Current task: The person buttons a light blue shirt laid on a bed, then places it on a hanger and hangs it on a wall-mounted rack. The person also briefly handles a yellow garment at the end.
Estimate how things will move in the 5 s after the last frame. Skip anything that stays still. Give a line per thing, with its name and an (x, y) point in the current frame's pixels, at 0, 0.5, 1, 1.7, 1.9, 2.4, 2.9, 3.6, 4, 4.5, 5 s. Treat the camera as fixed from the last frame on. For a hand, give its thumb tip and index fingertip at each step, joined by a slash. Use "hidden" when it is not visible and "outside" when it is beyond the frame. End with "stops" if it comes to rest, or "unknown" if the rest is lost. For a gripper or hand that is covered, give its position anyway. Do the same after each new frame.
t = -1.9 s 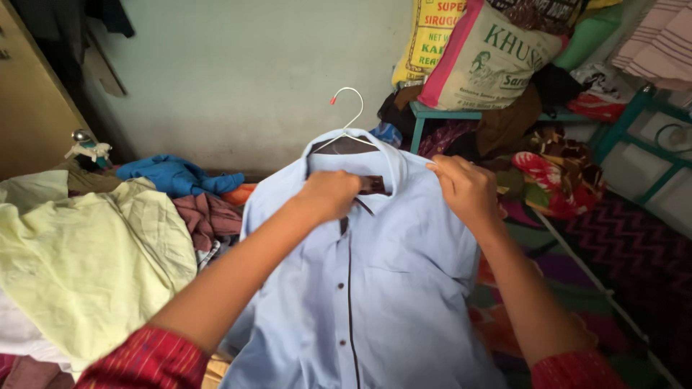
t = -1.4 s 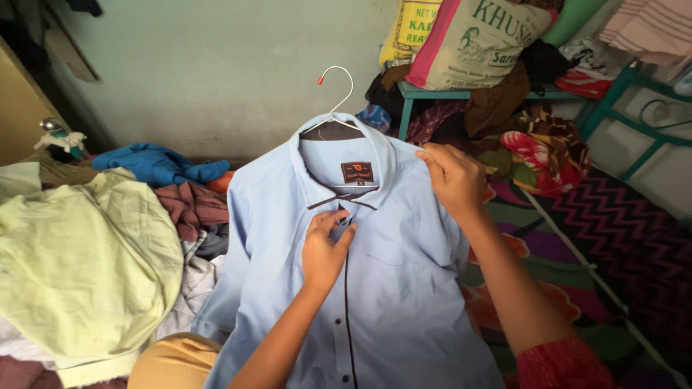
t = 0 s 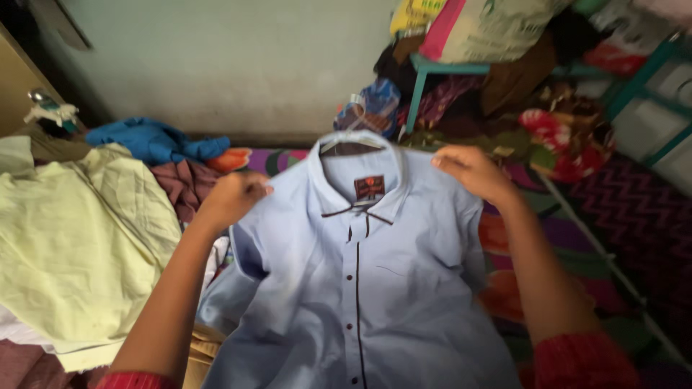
light blue button-up shirt: (355, 303) (351, 317) (343, 314) (344, 300) (343, 302) (343, 308) (344, 307) (345, 302) (343, 303) (344, 314) (346, 314)
white wire hanger: (351, 132) (348, 196) (340, 186) stops
left hand: (269, 188)/(265, 181) (308, 214)/(305, 209) (350, 288)/(345, 266) (339, 287)/(340, 269) (342, 294)/(340, 269) (344, 323)/(337, 283) (337, 330)/(345, 292) (358, 246)/(349, 227) (355, 261)/(343, 241) (352, 300)/(342, 276) (259, 257)/(256, 242)
right hand: (436, 164)/(434, 162) (385, 194)/(382, 188) (356, 218)/(348, 210) (342, 218)/(345, 215) (342, 218)/(344, 218) (342, 216)/(345, 214) (340, 214)/(343, 211) (342, 220)/(344, 216) (340, 221)/(343, 215) (341, 229)/(340, 217) (446, 267)/(459, 235)

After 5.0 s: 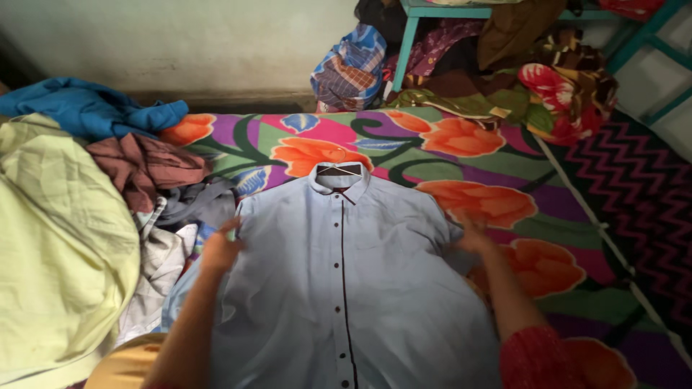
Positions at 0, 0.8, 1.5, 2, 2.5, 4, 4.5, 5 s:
light blue button-up shirt: (342, 297) (346, 298) (343, 290) (341, 282) (345, 285) (347, 285) (332, 245) (329, 231)
white wire hanger: (335, 166) (335, 166) (335, 166) (335, 166) (334, 170) (328, 161) (318, 101) (314, 107)
left hand: (245, 244)/(240, 227) (221, 234)/(210, 228) (310, 196)/(317, 186) (326, 202)/(313, 173) (328, 200)/(305, 174) (282, 213)/(277, 197) (259, 130)/(260, 127) (308, 186)/(306, 169)
right hand: (444, 241)/(458, 208) (486, 192)/(484, 188) (390, 182)/(388, 174) (363, 165)/(360, 159) (345, 158)/(348, 157) (403, 197)/(398, 180) (394, 130)/(394, 123) (347, 172)/(344, 156)

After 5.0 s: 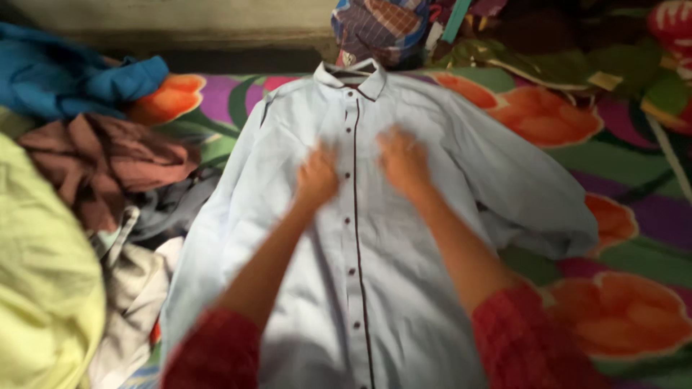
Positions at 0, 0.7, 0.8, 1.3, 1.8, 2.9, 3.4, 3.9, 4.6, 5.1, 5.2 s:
light blue button-up shirt: (355, 232) (355, 230) (353, 228) (359, 261) (355, 315) (358, 226) (359, 229) (357, 247) (360, 242) (353, 241) (354, 238)
left hand: (331, 174)/(330, 151) (265, 327)/(261, 323) (241, 322)/(242, 317) (239, 312)/(238, 294) outside (376, 355)/(384, 323) outside outside outside outside outside
right hand: (383, 162)/(381, 140) (489, 335)/(482, 309) (522, 359)/(517, 324) outside/(564, 364) outside/(587, 378) (370, 278)/(356, 260) (370, 288)/(354, 270) (368, 286)/(354, 270) (367, 278)/(357, 265) (353, 217)/(343, 209) (355, 214)/(341, 204)

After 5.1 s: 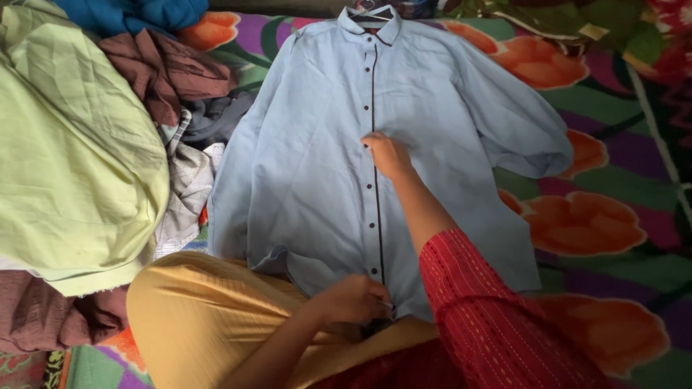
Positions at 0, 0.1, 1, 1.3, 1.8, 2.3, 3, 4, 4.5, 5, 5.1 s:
light blue button-up shirt: (373, 164) (373, 162) (373, 156) (371, 163) (377, 166) (399, 170) (385, 135) (368, 199) (370, 195) (374, 189) (372, 187)
left hand: (386, 315)/(386, 308) (385, 314)/(386, 308) (384, 304)/(384, 306) (364, 265)/(361, 248) (285, 277)/(272, 244) (230, 185)/(235, 166) (338, 197)/(332, 166) (333, 219)/(328, 218) (367, 212)/(360, 179) (374, 212)/(364, 210) (374, 212)/(365, 210)
right hand: (372, 150)/(362, 142) (373, 147)/(361, 138) (370, 111)/(370, 110) (371, 170)/(361, 140) (534, 262)/(547, 255) (618, 182)/(617, 181) (440, 172)/(450, 146) (439, 214)/(438, 213) (372, 132)/(374, 120) (374, 123)/(378, 118) (372, 124)/(379, 120)

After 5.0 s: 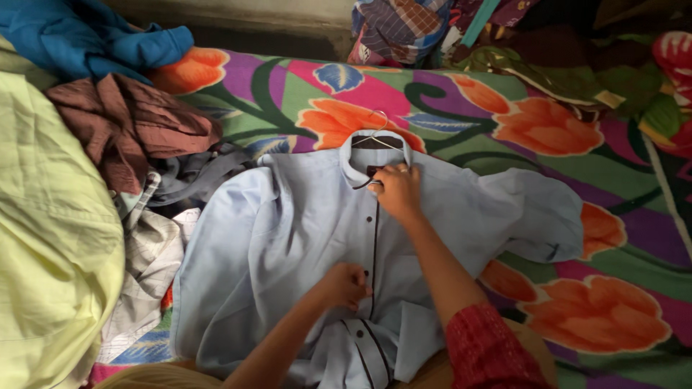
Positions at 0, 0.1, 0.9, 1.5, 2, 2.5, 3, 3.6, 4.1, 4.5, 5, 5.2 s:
light blue button-up shirt: (368, 261) (365, 259) (360, 263) (363, 258) (360, 258) (362, 263) (363, 265) (364, 269) (361, 262) (364, 258) (365, 256) (407, 231)
white wire hanger: (372, 137) (372, 137) (372, 137) (372, 137) (372, 137) (372, 137) (372, 137) (372, 137) (372, 137) (367, 133) (383, 122) (469, 33)
left hand: (367, 290)/(355, 288) (367, 289)/(356, 286) (392, 241)/(375, 207) (391, 257)/(372, 220) (388, 278)/(370, 241) (388, 280)/(371, 242) (390, 280)/(372, 242) (390, 282)/(372, 245) (366, 235)/(363, 221) (360, 145)/(362, 134) (379, 121)/(376, 121) (441, 44)/(453, 24)
right hand: (370, 186)/(375, 180) (368, 187)/(376, 183) (363, 190)/(372, 183) (363, 183)/(370, 178) (363, 183)/(370, 174) (361, 198)/(370, 171) (364, 211)/(357, 202) (365, 207)/(368, 204) (371, 227)/(363, 213) (376, 233)/(364, 212) (386, 235)/(380, 215) (504, 124)/(541, 81)

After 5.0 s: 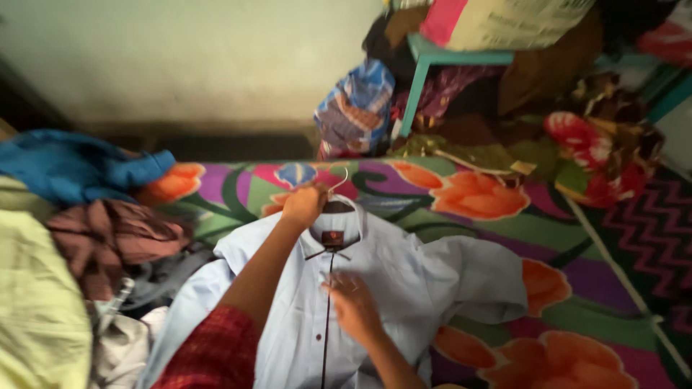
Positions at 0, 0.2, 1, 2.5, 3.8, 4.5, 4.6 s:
light blue button-up shirt: (327, 319) (342, 292) outside outside outside (337, 360) (346, 360)
white wire hanger: (328, 192) (353, 127) (419, 88) (316, 181) outside hidden hidden
left hand: (324, 192)/(324, 191) (337, 136)/(343, 122) (190, 199)/(183, 186) (314, 127)/(339, 139) (192, 166)/(173, 146) unknown
right hand: (336, 295)/(327, 277) (400, 190)/(413, 156) (560, 175)/(566, 164) (480, 226)/(477, 212) outside unknown

